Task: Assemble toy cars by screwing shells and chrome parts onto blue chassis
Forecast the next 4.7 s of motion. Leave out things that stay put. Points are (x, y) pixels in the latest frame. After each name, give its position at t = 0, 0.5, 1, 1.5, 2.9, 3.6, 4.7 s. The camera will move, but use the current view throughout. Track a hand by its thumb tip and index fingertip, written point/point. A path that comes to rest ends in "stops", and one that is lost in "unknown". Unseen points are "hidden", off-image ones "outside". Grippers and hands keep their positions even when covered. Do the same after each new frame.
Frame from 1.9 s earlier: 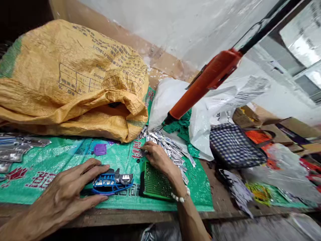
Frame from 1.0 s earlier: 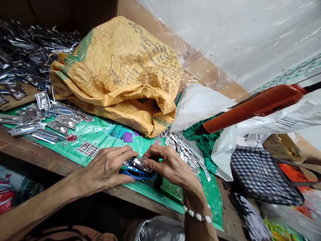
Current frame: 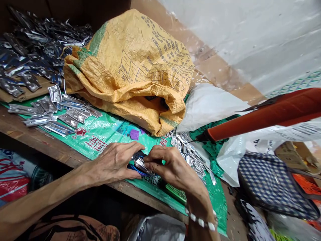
left hand: (139, 173)/(144, 153) (141, 175)/(141, 158) (142, 172)/(144, 155) (143, 165)/(146, 155) stops
right hand: (145, 164)/(143, 169) (145, 163)/(145, 170) (145, 159)/(144, 165) (147, 171)/(142, 162) (152, 174)/(141, 161) (152, 173)/(142, 167) (148, 172)/(137, 168)

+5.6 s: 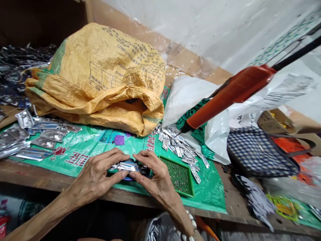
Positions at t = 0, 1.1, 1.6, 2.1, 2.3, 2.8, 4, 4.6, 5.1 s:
blue and black toy car: (125, 170) (129, 168) (129, 168) (129, 167) (131, 167) (135, 168) stops
orange electric screwdriver: (228, 95) (254, 101) (235, 125) (230, 128) (235, 128) hidden (227, 118) (222, 115) (225, 118)
chrome side panel: (125, 167) (128, 165) (128, 165) (129, 164) (130, 165) (134, 163) stops
left hand: (125, 169)/(129, 159) (124, 167)/(127, 156) (126, 168)/(125, 155) (126, 169)/(127, 155) (129, 168)/(129, 155) (134, 165)/(135, 157) stops
right hand: (132, 173)/(132, 157) (214, 123)/(221, 115) (199, 135)/(209, 125) (194, 137)/(204, 127) (195, 136)/(206, 126) unknown

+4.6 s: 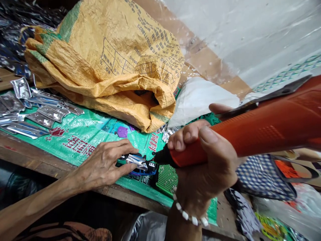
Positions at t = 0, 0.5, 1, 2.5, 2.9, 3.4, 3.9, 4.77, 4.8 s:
blue and black toy car: (135, 165) (136, 165) (136, 166) (137, 169) (141, 168) stops
orange electric screwdriver: (258, 129) (254, 132) hidden hidden (297, 165) (289, 161) (274, 155) (278, 157) (277, 156)
chrome side panel: (136, 160) (137, 161) (136, 161) (138, 164) (141, 165) stops
left hand: (137, 161)/(139, 154) (137, 161)/(139, 154) (136, 163)/(139, 154) (138, 166)/(141, 157) (136, 166)/(144, 156) (134, 165)/(143, 155) (137, 168)/(144, 156) stops
right hand: (201, 127)/(220, 117) (203, 127)/(224, 106) unknown

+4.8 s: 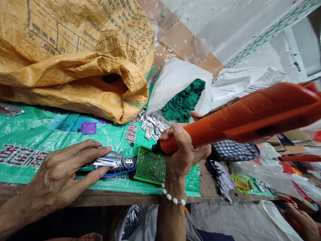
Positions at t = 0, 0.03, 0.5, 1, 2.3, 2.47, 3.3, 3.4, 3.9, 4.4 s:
blue and black toy car: (109, 165) (109, 165) (109, 166) (106, 167) (106, 167) (105, 168) (95, 165) (95, 162) (100, 170) (92, 156)
orange electric screwdriver: (241, 120) (240, 120) (238, 119) (253, 118) (197, 91) (197, 101) (224, 65) stops
chrome side panel: (108, 161) (108, 161) (108, 162) (107, 162) (107, 162) (106, 163) (96, 160) (94, 156) (104, 153) hidden
left hand: (104, 165)/(110, 150) (104, 165)/(110, 150) (104, 166)/(111, 151) (106, 166)/(111, 151) (107, 165)/(111, 151) (107, 164)/(111, 153) (91, 163)/(98, 146) (89, 162)/(96, 143) (82, 182)/(101, 145) (88, 167)/(97, 144)
right hand: (176, 125)/(195, 112) (176, 125)/(195, 112) (172, 126)/(191, 112) (208, 111)/(214, 100) unknown

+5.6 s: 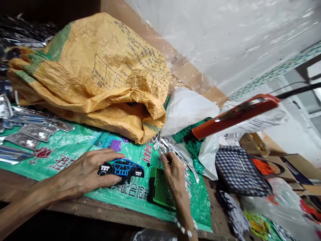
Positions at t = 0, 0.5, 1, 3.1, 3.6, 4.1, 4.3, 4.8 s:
blue and black toy car: (121, 170) (115, 171) (115, 171) hidden hidden (115, 173) (122, 173) (117, 173)
chrome side panel: (163, 151) (121, 166) (119, 167) hidden hidden hidden hidden hidden
chrome side panel: hidden hidden hidden hidden hidden (23, 137) (95, 152) (120, 173)
right hand: (164, 154)/(162, 159) (131, 176)/(123, 168) (131, 175)/(121, 172) (76, 166)/(60, 162) (27, 143)/(16, 152) (18, 133)/(28, 143) (94, 144)/(100, 148) (125, 166)/(120, 172)

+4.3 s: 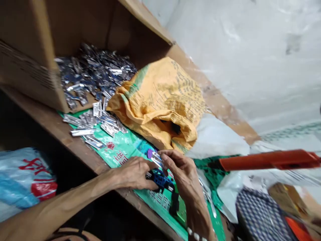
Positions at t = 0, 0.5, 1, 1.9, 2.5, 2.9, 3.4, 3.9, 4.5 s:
blue and black toy car: (160, 181) (154, 179) (154, 179) (153, 179) (157, 178) (155, 179) (157, 180) (159, 182) (167, 192)
chrome side panel: (157, 159) (164, 180) (164, 179) (161, 180) (160, 176) (158, 179) (159, 180) (161, 179) (168, 189)
left hand: (157, 188)/(158, 175) (154, 185)/(159, 168) (155, 187)/(159, 168) (157, 187)/(162, 173) (159, 180)/(161, 169) (159, 187)/(161, 170) (158, 180)/(161, 171) (162, 180)/(161, 170) (171, 186)/(169, 180)
right hand: (161, 155)/(156, 157) (170, 176)/(163, 179) (168, 173)/(164, 181) (163, 173)/(158, 176) (167, 182)/(164, 176) (165, 182)/(162, 177) (168, 189)/(165, 179) (172, 195)/(173, 184) (246, 161)/(278, 166)

